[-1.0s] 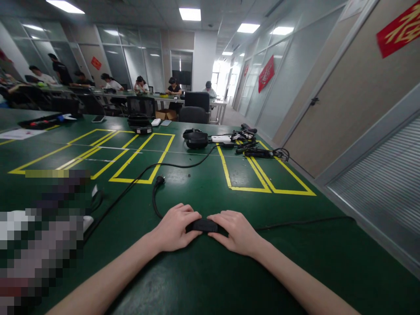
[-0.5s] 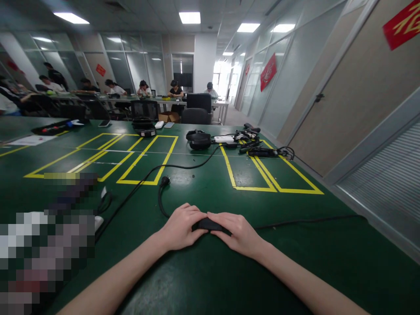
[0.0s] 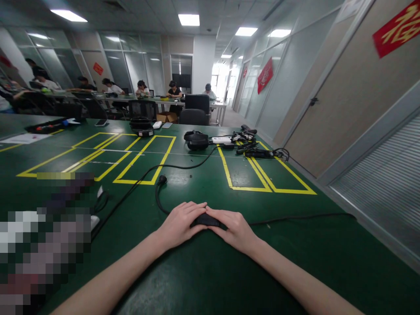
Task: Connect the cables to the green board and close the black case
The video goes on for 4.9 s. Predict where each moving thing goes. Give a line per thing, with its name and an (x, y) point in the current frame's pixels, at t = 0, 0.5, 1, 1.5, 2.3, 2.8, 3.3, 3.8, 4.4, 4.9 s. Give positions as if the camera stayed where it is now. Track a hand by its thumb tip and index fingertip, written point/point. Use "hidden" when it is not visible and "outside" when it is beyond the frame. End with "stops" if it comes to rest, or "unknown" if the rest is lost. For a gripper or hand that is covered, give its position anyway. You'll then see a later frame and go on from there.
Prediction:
green circuit board with black power cables: hidden (209, 220) (205, 221) (212, 229) (281, 185) (287, 187) (284, 191) (283, 190) (291, 186) (290, 186)
black plastic case lid: (209, 220) (209, 220) (205, 219) (214, 228) (281, 183) (287, 185) (289, 188) (293, 186) hidden hidden
black plastic case base: (209, 224) (209, 225) (210, 227) (214, 235) hidden hidden (281, 192) (279, 191) (285, 193) (285, 193)
left hand: (207, 225)/(209, 213) (208, 228)/(210, 217) (211, 225)/(206, 221) (210, 223)/(206, 224) (205, 228)/(193, 235) stops
right hand: (210, 225)/(202, 212) (212, 226)/(206, 213) (216, 230)/(207, 223) (211, 237)/(202, 221) (275, 182)/(279, 181) (278, 183)/(286, 182) (293, 185)/(294, 183) (284, 187)/(304, 177) (280, 186)/(287, 180) (281, 185)/(286, 183)

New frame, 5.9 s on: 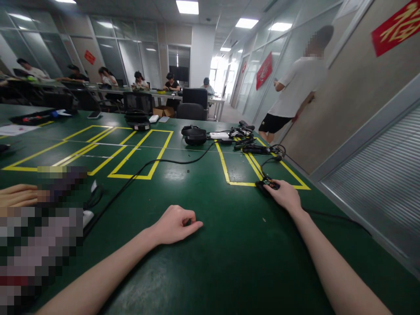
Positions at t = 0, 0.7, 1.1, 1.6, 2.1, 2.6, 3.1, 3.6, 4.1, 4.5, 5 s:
green circuit board with black power cables: (270, 184) (204, 229) (205, 226) (206, 227) (204, 227) (204, 226) (203, 223) (204, 222) (204, 220) (206, 236) (206, 224)
black plastic case lid: hidden (197, 217) (198, 211) (200, 204) (202, 207) stops
black plastic case base: (263, 186) (206, 241) (206, 241) (206, 241) (206, 241) (206, 241) (206, 241) (206, 241) (206, 241) (206, 241) (206, 228)
left hand: (202, 223)/(190, 232) (205, 248)/(205, 220) (204, 252)/(209, 215) (195, 226)/(198, 218) (196, 225)/(191, 226) (196, 225)/(189, 227) (194, 222)/(189, 224) (196, 222)/(189, 225) (195, 219)/(191, 221) (188, 236)/(187, 235) (188, 225)/(190, 226)
right hand: (262, 184)/(266, 183) (200, 239)/(197, 225) (201, 234)/(197, 222) (205, 238)/(202, 222) (206, 241)/(203, 218) (205, 234)/(208, 222) (204, 231)/(207, 220) (206, 233)/(206, 217) (221, 223)/(226, 224) (219, 234)/(228, 235) (219, 222)/(221, 227)

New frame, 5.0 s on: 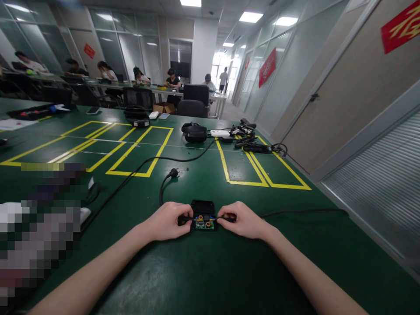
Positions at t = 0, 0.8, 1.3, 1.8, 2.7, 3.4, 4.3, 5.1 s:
black plastic case lid: (203, 207) (203, 207) (203, 207) (203, 207) (205, 208) (206, 214) (207, 224) (205, 220)
left hand: (187, 224)/(189, 225) (193, 221)/(186, 227) (195, 219)/(187, 224) (195, 218)/(187, 225) (193, 212)/(190, 211) (191, 215)/(189, 218) (195, 238)/(194, 222) (200, 227)/(201, 221)
right hand: (217, 222)/(220, 226) (218, 219)/(225, 227) (214, 213)/(220, 222) (212, 209)/(216, 215) (212, 210)/(210, 204) (212, 218)/(211, 213) (215, 239)/(212, 224) (210, 229)/(203, 220)

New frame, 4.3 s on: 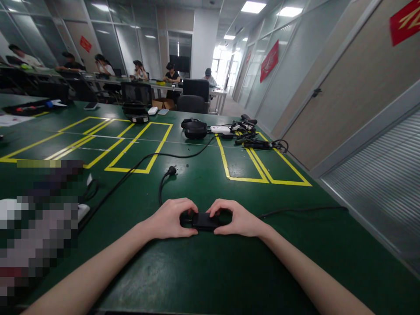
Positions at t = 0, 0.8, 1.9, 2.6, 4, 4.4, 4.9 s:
green circuit board with black power cables: hidden (204, 218) hidden (204, 216) hidden (252, 178) (280, 175)
black plastic case lid: (206, 220) (204, 215) (198, 222) (202, 213) (199, 217) (252, 176) (280, 173)
black plastic case base: (206, 228) (204, 221) (198, 226) (202, 218) (204, 224) (250, 181) (278, 177)
left hand: (195, 233)/(194, 218) (200, 222)/(201, 217) (206, 213)/(197, 227) (203, 220)/(198, 219) (204, 221)/(203, 218) (197, 211)/(201, 199) (203, 224)/(184, 233)
right hand: (214, 234)/(211, 219) (210, 225)/(203, 215) (208, 228)/(197, 218) (205, 221)/(203, 216) (204, 230)/(195, 213) (250, 181)/(244, 169) (276, 172)/(281, 170)

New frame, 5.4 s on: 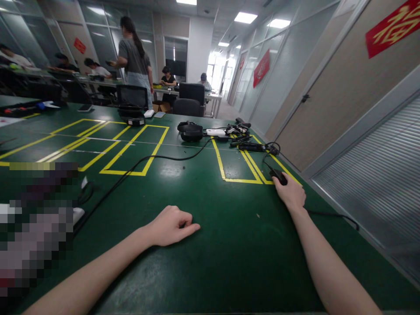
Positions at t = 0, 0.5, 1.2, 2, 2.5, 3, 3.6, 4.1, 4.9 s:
green circuit board with black power cables: (280, 179) (275, 181) (278, 178) (275, 179) (236, 187) (206, 225) (206, 216) (205, 219) (202, 214)
black plastic case lid: (280, 177) (279, 177) (284, 179) hidden hidden (204, 210) (201, 199) stops
black plastic case base: (278, 180) (273, 184) (272, 183) (267, 180) (229, 191) (206, 232) stops
left hand: (199, 226)/(180, 234) (198, 225)/(181, 233) (198, 226)/(182, 234) (194, 216)/(198, 218) (195, 222)/(205, 215) (200, 242)/(208, 217) (198, 237)/(205, 208) (195, 220)/(204, 212) (191, 213)/(197, 209)
right hand: (273, 177)/(281, 174) (284, 176)/(282, 176) (272, 177)/(279, 178) (269, 179)/(275, 180) (234, 191)/(235, 189) (209, 232)/(204, 223) (207, 221)/(206, 217) (207, 235)/(201, 212) (205, 223)/(205, 209)

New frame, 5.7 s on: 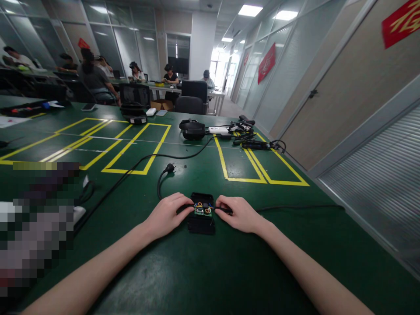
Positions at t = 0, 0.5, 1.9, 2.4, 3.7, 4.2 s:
green circuit board with black power cables: (203, 209) (200, 225) (202, 217) stops
left hand: (191, 208)/(192, 208) (183, 223)/(185, 224) (187, 215)/(186, 222) (190, 219)/(186, 224) (189, 202)/(190, 203) (189, 206)/(190, 208)
right hand: (216, 212)/(218, 212) (214, 224)/(217, 227) (215, 213)/(221, 221) (216, 214)/(218, 218) (212, 203)/(209, 197) (213, 208)/(210, 202)

